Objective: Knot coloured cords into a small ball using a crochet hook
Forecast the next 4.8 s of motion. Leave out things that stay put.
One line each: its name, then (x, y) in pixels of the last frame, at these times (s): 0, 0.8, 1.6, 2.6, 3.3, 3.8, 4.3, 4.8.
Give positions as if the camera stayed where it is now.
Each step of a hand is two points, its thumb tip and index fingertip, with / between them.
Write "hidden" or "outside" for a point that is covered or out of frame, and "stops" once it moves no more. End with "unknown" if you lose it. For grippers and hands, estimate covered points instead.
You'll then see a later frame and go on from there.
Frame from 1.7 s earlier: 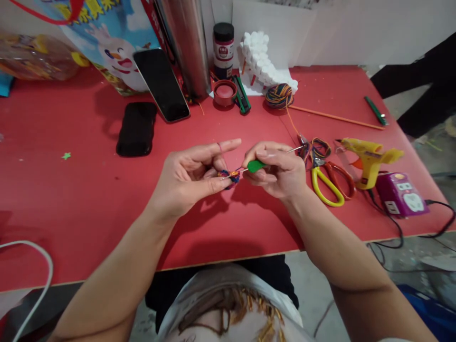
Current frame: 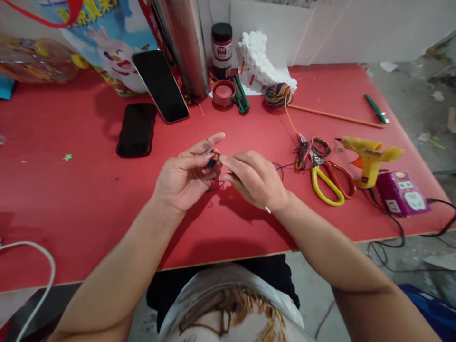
green-handled crochet hook: (242, 178) (260, 167) (260, 156) (254, 154) (252, 158) (252, 167) (256, 152) (253, 161)
small knotted multicoloured cord piece: (214, 158) (217, 161) (233, 163) (226, 159) (228, 164) (225, 167) (231, 156) (228, 162)
left hand: (215, 159)/(222, 137) (218, 165)/(227, 138) (233, 163)/(230, 147) (227, 158)/(215, 131) (232, 164)/(221, 126) (233, 162)/(220, 124) (227, 155)/(221, 147) (229, 158)/(228, 158)
right hand: (223, 178)/(218, 162) (247, 156)/(239, 167) (257, 142)/(247, 152) (253, 140)/(239, 146) (251, 144)/(240, 151) (250, 154)/(240, 161) (258, 137)/(246, 142) (253, 146)/(242, 154)

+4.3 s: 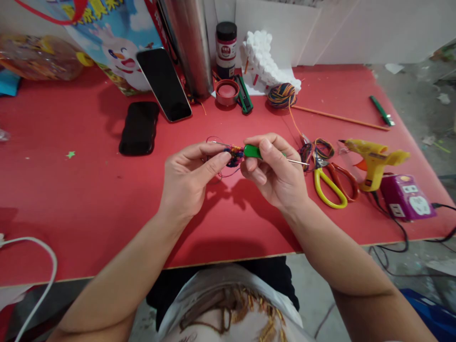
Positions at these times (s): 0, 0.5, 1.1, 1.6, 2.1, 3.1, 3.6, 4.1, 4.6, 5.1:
green-handled crochet hook: (259, 153) (257, 162) (257, 152) (258, 157) (259, 176) (255, 174) (261, 170) (250, 183) (255, 173) (263, 174)
small knotted multicoloured cord piece: (234, 157) (231, 163) (233, 153) (234, 160) (228, 170) (226, 166) (219, 160) (226, 170) (221, 165) (218, 161)
left hand: (231, 155)/(224, 147) (233, 158)/(231, 159) (236, 158)/(231, 133) (236, 159)/(224, 134) (234, 163)/(222, 133) (233, 160)/(220, 127) (225, 155)/(211, 122) (235, 161)/(224, 129) (227, 161)/(215, 125) (225, 158)/(212, 121)
right hand: (263, 138)/(250, 143) (257, 146)/(245, 154) (260, 139)/(250, 143) (270, 132)/(244, 145) (237, 180)/(229, 165) (238, 179)/(230, 159) (243, 168)/(236, 155) (233, 178)/(224, 163) (237, 176)/(231, 159) (243, 173)/(236, 159)

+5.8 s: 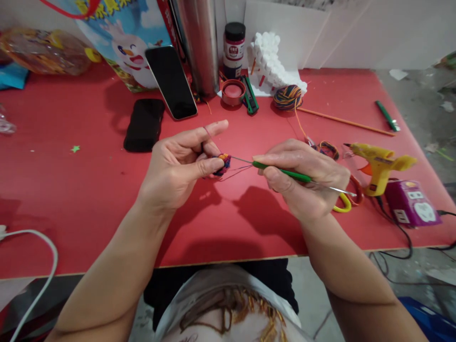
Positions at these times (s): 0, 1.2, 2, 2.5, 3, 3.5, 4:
green-handled crochet hook: (282, 173) (269, 152) (266, 152) (267, 153) (267, 156) (267, 156) (266, 160)
small knotted multicoloured cord piece: (223, 164) (247, 153) (241, 158) (240, 157) (241, 158) (239, 157) (238, 154)
left hand: (231, 161)/(225, 126) (250, 147)/(243, 111) (245, 151)/(236, 123) (245, 153)/(230, 119) (249, 155)/(234, 120) (245, 156)/(229, 116) (241, 151)/(226, 113)
right hand: (262, 170)/(256, 159) (273, 145)/(265, 145) (262, 144)/(255, 146) (261, 144)/(251, 146) (265, 145)/(252, 146) (266, 145)/(252, 142) (256, 155)/(247, 144)

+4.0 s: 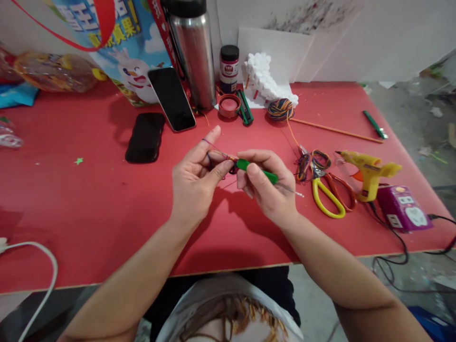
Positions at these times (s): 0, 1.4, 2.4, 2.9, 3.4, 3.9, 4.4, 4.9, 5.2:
green-handled crochet hook: (257, 171) (259, 180) (265, 186) (270, 185) (267, 163) (263, 165) (260, 172) (267, 177) (275, 178)
small knotted multicoloured cord piece: (232, 165) (215, 163) (207, 164) (207, 170) (228, 164) (225, 165) (223, 162) (218, 168) (211, 170)
left hand: (235, 162)/(221, 128) (220, 157)/(213, 127) (209, 160)/(215, 133) (211, 169)/(227, 147) (236, 169)/(229, 134) (237, 168)/(229, 134) (236, 165)/(220, 130) (225, 169)/(227, 133) (218, 172)/(231, 139)
right hand: (248, 167)/(240, 157) (245, 181)/(239, 162) (248, 184)/(236, 172) (254, 187)/(242, 178) (268, 155)/(253, 153) (260, 154)/(246, 157) (251, 166)/(241, 158) (255, 176)/(245, 162) (263, 177)/(251, 166)

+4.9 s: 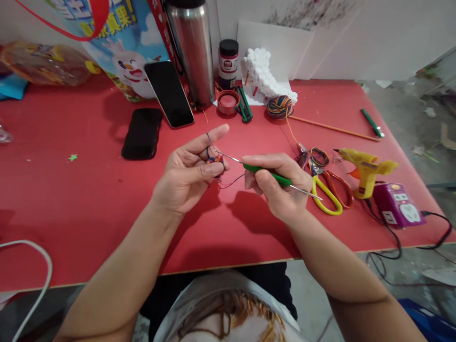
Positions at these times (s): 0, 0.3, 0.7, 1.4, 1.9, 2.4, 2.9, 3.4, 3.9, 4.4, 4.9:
green-handled crochet hook: (267, 174) (275, 175) (271, 170) (265, 166) (260, 162) (273, 155) (268, 158) (264, 159) (265, 155) (264, 154) (258, 156)
small knotted multicoloured cord piece: (217, 164) (210, 167) (222, 170) (227, 171) (228, 166) (234, 161) (235, 158) (236, 160) (238, 159) (242, 159) (236, 160)
left hand: (225, 165)/(226, 129) (218, 168)/(231, 135) (236, 177)/(237, 147) (239, 174)/(235, 134) (241, 171)/(229, 127) (233, 156)/(235, 135) (245, 170)/(233, 131) (247, 173)/(234, 134) (243, 167)/(238, 138) (239, 166)/(239, 142) (235, 160)/(232, 140)
right hand: (255, 173)/(245, 158) (263, 173)/(252, 162) (270, 162)/(253, 166) (261, 153)/(252, 165) (259, 145)/(247, 155) (253, 151)/(253, 152) (246, 153)/(244, 148) (241, 158)/(244, 151) (247, 153)/(250, 147) (247, 155)/(253, 148) (241, 159)/(242, 151)

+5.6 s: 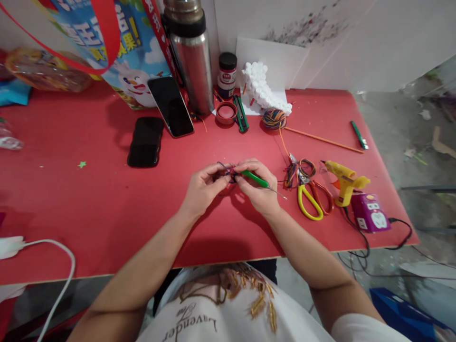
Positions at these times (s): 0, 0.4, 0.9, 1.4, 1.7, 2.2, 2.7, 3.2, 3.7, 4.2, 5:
left hand: (233, 176)/(233, 169) (232, 174)/(230, 173) (237, 188)/(235, 167) (232, 175)/(232, 184) (236, 179)/(234, 182) (233, 176)/(229, 174) (234, 174)/(229, 175) (229, 169)/(225, 176) (220, 159)/(225, 175) (225, 169)/(229, 174) (228, 179)/(231, 175)
right hand: (237, 177)/(235, 173) (237, 178)/(234, 172) (243, 173)/(241, 168) (238, 173)/(236, 169) (238, 171)/(239, 168) (241, 167)/(242, 172) (239, 168)/(240, 172) (235, 172)/(237, 174) (234, 172)/(236, 175) (241, 167)/(236, 172) (239, 171)/(237, 169)

